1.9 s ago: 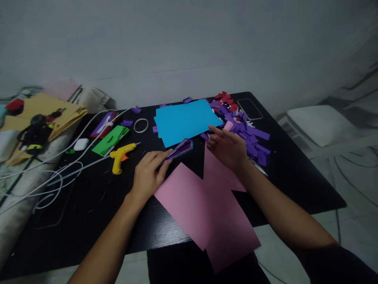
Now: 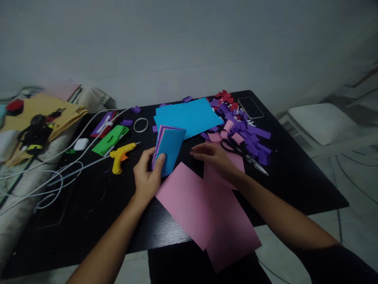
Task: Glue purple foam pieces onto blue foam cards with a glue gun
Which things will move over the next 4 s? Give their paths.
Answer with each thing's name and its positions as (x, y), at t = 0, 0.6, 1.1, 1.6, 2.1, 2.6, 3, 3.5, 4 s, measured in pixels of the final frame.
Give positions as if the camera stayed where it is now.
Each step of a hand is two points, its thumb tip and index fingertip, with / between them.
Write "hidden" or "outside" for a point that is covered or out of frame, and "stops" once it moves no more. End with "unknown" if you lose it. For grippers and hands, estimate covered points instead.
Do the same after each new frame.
blue folded card with purple tiles: (168, 148) (183, 164) (188, 160) (176, 153) (174, 155) (180, 151) (182, 148) (180, 149) (175, 160)
left hand: (163, 155)/(162, 151) (177, 158)/(175, 166) (183, 162)/(182, 167) (168, 154)/(170, 156) (164, 153)/(168, 153) (173, 162)/(176, 155) (183, 169)/(186, 164) (180, 167)/(183, 167) (154, 160)/(160, 167)
right hand: (192, 155)/(192, 150) (194, 155)/(192, 154) (191, 154)/(190, 155) (196, 152)/(196, 146) (199, 143)/(194, 148) (201, 140)/(190, 148) (195, 145)/(184, 152) (196, 145)/(184, 153) (197, 146)/(189, 151)

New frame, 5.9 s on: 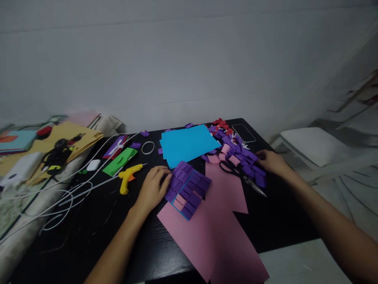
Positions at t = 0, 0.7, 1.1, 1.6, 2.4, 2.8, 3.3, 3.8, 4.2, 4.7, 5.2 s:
long purple foam strip: (249, 155) (247, 138) (200, 163) (184, 172) (188, 178) (177, 161) (174, 166) (186, 177) (191, 175) (180, 199) (174, 210)
long purple foam strip: hidden (247, 138) (202, 162) (186, 171) (197, 170) (205, 157) (202, 157) (203, 160) stops
left hand: (171, 175)/(172, 174) (164, 173)/(165, 174) (161, 170)/(165, 165) (177, 182)/(175, 171) (173, 178)/(173, 173) (165, 172)/(163, 170) (167, 173)/(163, 171) (179, 182)/(176, 180) (182, 187)/(179, 185) (183, 184)/(183, 192) (189, 189)/(186, 192)
right hand: (257, 160)/(254, 158) (259, 139)/(260, 130) (217, 156)/(217, 141) (202, 163)/(204, 160) (206, 161)/(206, 161) (213, 157)/(219, 156) (212, 163)/(210, 153) (197, 171)/(195, 171) (198, 171)/(200, 171) (188, 193)/(193, 193) (188, 190)/(191, 191)

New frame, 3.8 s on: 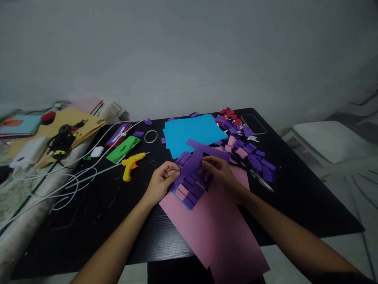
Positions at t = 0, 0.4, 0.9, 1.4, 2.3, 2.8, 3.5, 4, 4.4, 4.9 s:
long purple foam strip: (189, 167) (195, 166) (183, 190) (176, 201) (180, 204) (180, 207) (179, 210) (180, 205) (180, 206) (177, 204)
left hand: (182, 172)/(178, 170) (185, 177)/(182, 176) (186, 174)/(185, 182) (192, 180)/(189, 183) (195, 186)/(188, 196) (197, 189)/(188, 196) (195, 182)/(190, 188) (194, 181)/(191, 189) (195, 182)/(192, 188) (194, 180)/(189, 186)
right hand: (201, 162)/(198, 162) (202, 162)/(204, 162) (191, 183)/(196, 184) (191, 181)/(194, 182) (194, 176)/(198, 180) (197, 170)/(199, 175) (192, 178)/(195, 182) (193, 178)/(196, 181) (193, 180)/(196, 182) (193, 180)/(194, 177)

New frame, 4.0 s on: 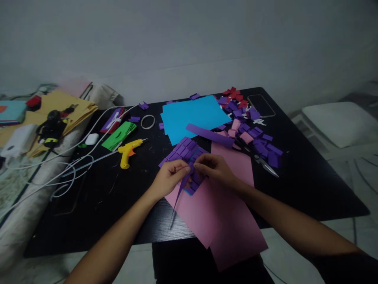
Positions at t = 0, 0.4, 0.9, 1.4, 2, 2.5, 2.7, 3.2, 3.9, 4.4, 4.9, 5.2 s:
long purple foam strip: (180, 192) (179, 193) (176, 191) (173, 195) (172, 192) (172, 194) (172, 193) (173, 194) (173, 195) (174, 194) (177, 198) (176, 199)
right hand: (193, 165)/(196, 168) (193, 167)/(197, 169) (193, 167)/(194, 164) (191, 170)/(191, 166) (191, 170)/(191, 168) (190, 171)/(191, 168) (191, 171)/(191, 169) (191, 172)/(191, 170) (191, 172)/(191, 170) (191, 171)/(191, 171) (192, 171)/(195, 173) (195, 166)/(196, 168)

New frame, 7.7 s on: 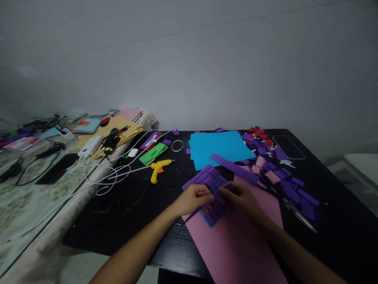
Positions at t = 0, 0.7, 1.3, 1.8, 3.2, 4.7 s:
long purple foam strip: (202, 206) (216, 188) (221, 214) (226, 224) (229, 228) (227, 234)
left hand: (218, 197)/(210, 201) (207, 188)/(200, 193) (209, 184)/(201, 191) (216, 189)/(206, 196) (216, 189)/(208, 199) (222, 199)/(212, 205)
right hand: (218, 187)/(222, 195) (230, 177)/(231, 181) (214, 198)/(210, 196) (213, 197)/(212, 202) (213, 197)/(214, 202) (214, 193)/(216, 196)

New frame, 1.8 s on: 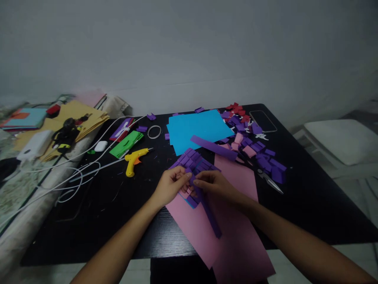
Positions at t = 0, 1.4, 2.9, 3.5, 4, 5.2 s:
long purple foam strip: (206, 205) (210, 208) (208, 213) (210, 211) (210, 210) (195, 188)
left hand: (195, 174)/(187, 182) (195, 174)/(189, 183) (201, 182)/(193, 188) (200, 179)/(192, 187) (197, 176)/(189, 184) (187, 169)/(179, 178)
right hand: (192, 182)/(193, 186) (192, 181)/(195, 186) (194, 177)/(197, 179) (194, 177)/(196, 180) (192, 181)/(194, 189) (191, 182)/(194, 189)

